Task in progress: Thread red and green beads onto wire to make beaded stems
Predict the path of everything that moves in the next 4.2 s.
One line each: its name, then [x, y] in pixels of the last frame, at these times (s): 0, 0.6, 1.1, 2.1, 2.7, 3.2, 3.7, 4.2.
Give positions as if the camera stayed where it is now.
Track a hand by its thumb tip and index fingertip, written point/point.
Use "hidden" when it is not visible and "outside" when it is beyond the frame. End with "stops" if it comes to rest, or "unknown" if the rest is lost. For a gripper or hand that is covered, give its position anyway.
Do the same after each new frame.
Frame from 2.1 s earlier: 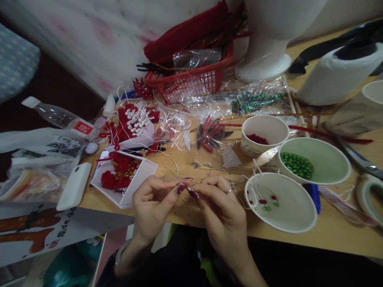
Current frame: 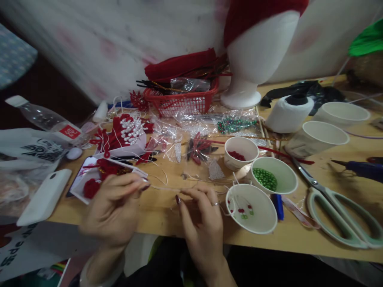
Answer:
thin wire with small white beads: [164, 190] [178, 190] [174, 200] [176, 198] stops
right hand: [183, 201]/[178, 195] [182, 203]/[175, 203] stops

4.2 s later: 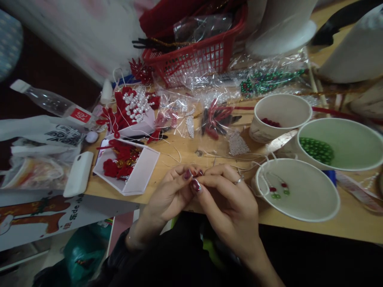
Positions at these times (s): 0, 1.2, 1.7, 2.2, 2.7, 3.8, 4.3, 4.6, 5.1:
left hand: [194, 173]/[192, 176] [187, 178]/[193, 176] [184, 179]/[196, 176] [173, 172]/[181, 172] [185, 175]/[193, 174] [190, 174]/[195, 175] [192, 175]/[192, 175] [193, 175]/[193, 175] [196, 183]/[197, 176]
right hand: [198, 184]/[191, 186] [203, 183]/[189, 182] [198, 182]/[189, 178] [202, 180]/[193, 176] [199, 182]/[193, 171] [201, 187]/[192, 186] stops

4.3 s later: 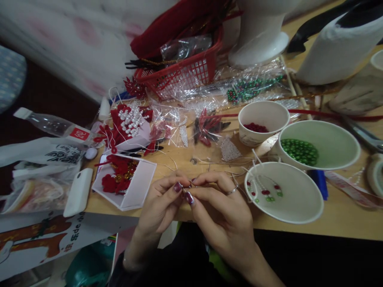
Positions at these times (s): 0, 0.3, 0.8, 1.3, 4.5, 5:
left hand: [184, 186]/[185, 185] [185, 185]/[186, 185] [188, 193]/[189, 185] [182, 186]/[186, 186] [186, 193]/[188, 200] [175, 189]/[181, 197]

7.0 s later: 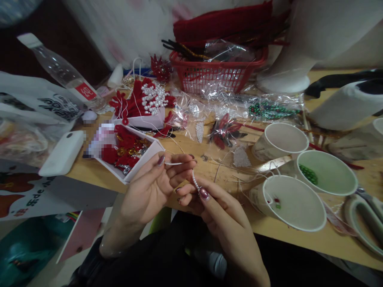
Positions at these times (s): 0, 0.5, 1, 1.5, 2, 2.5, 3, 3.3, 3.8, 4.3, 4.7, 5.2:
thin wire with small white beads: [193, 175] [193, 175] [194, 175] [195, 177] [197, 178] [202, 185] [199, 178] [201, 177] [203, 176] [201, 175] [201, 176] [228, 189]
clear bag of red ornaments: [186, 114] [186, 114] [186, 114] [186, 114] [186, 114] [186, 114] [186, 114] [186, 114] [196, 119] [197, 116] [193, 109] [194, 114]
left hand: [169, 161]/[171, 160] [169, 161]/[172, 161] [171, 163]/[169, 167] [172, 163]/[171, 168] [176, 164]/[176, 172] [194, 183]/[202, 188] [174, 104]/[186, 102] [206, 117]/[205, 114] [206, 124]/[206, 118] [203, 110]/[201, 104] [184, 85]/[187, 89] [253, 162]/[222, 161]
right hand: [201, 190]/[191, 177] [200, 189]/[189, 178] [199, 189]/[190, 175] [197, 188]/[187, 179] [197, 185]/[189, 188] [209, 194]/[196, 189] [203, 182]/[193, 184] [205, 179]/[194, 182] [207, 177]/[197, 180] [205, 177]/[195, 182] [204, 177]/[194, 183] [229, 198]/[225, 203]

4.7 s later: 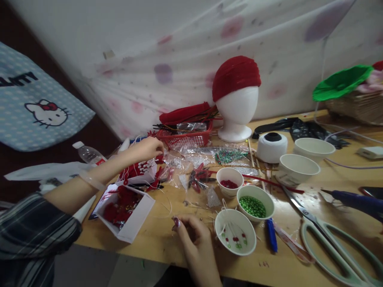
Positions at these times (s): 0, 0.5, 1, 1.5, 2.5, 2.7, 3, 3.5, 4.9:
thin wire with small white beads: [175, 219] [180, 224] [175, 223] [171, 228] [168, 225] [169, 225] [172, 222] [173, 224] [176, 228]
left hand: [162, 154]/[164, 156] [180, 202]/[176, 204] [174, 216]/[173, 217] [168, 215]/[167, 214] [161, 210]/[160, 213] [165, 208]/[165, 210] [170, 208]/[169, 213] [174, 210]/[174, 222] [177, 222]/[179, 226]
right hand: [177, 220]/[171, 227] [183, 231]/[176, 235] [183, 234]/[174, 224] [183, 232]/[172, 223] [183, 229]/[173, 222] [182, 227]/[174, 223] [183, 226]/[173, 219] [179, 229]/[172, 230] [180, 235]/[179, 243]

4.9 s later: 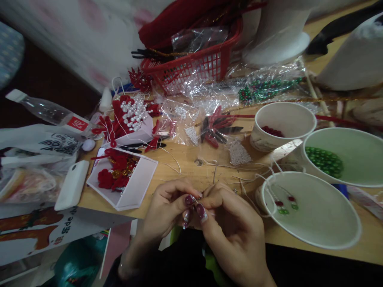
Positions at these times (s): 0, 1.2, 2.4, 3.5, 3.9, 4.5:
thin wire with small white beads: [193, 203] [186, 200] [192, 196] [94, 160] [174, 189] [186, 204]
left hand: [195, 197]/[197, 197] [186, 198]/[191, 193] [179, 196]/[191, 193] [67, 159]/[113, 156] [173, 185]/[185, 179] [180, 204]/[188, 194]
right hand: [200, 209]/[201, 223] [197, 199]/[183, 199] [196, 195]/[184, 199] [177, 187]/[170, 196] [190, 193]/[181, 173] [188, 219]/[186, 216]

